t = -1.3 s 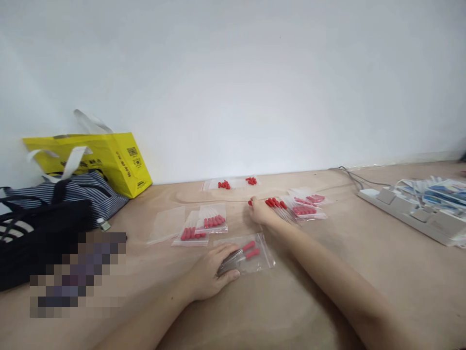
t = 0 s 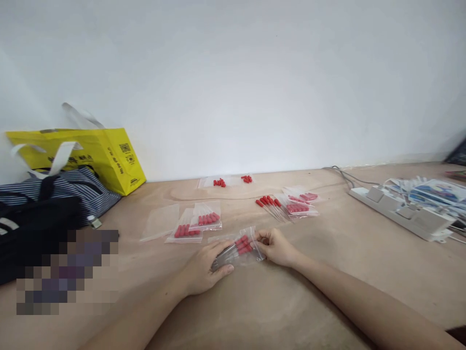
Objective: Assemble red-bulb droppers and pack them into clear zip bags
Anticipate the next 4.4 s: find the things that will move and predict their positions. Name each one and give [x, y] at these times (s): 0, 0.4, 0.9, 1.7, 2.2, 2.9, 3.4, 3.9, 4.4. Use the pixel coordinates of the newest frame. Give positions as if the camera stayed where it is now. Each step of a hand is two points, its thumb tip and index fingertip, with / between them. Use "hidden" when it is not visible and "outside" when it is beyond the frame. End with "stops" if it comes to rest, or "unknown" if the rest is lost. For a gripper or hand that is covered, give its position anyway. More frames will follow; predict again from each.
red-bulb dropper: hidden hidden [273, 206] [265, 236] [243, 258] stops
red-bulb dropper: hidden hidden hidden hidden hidden hidden hidden [280, 220] [270, 233]
right hand: [251, 244]/[249, 249] [267, 202]/[267, 199] [267, 193]/[267, 193] [276, 219]/[278, 220] [256, 259]/[256, 257] [265, 215]/[265, 218] [260, 201]/[268, 194] [284, 205]/[285, 199] [279, 221]/[283, 219]

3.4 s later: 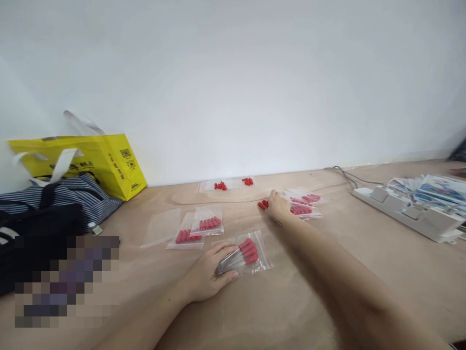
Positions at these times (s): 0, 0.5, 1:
red-bulb dropper: hidden [284, 223] [274, 237]
right hand: [262, 204]/[270, 197] [287, 208]/[288, 201] [282, 225]/[286, 222]

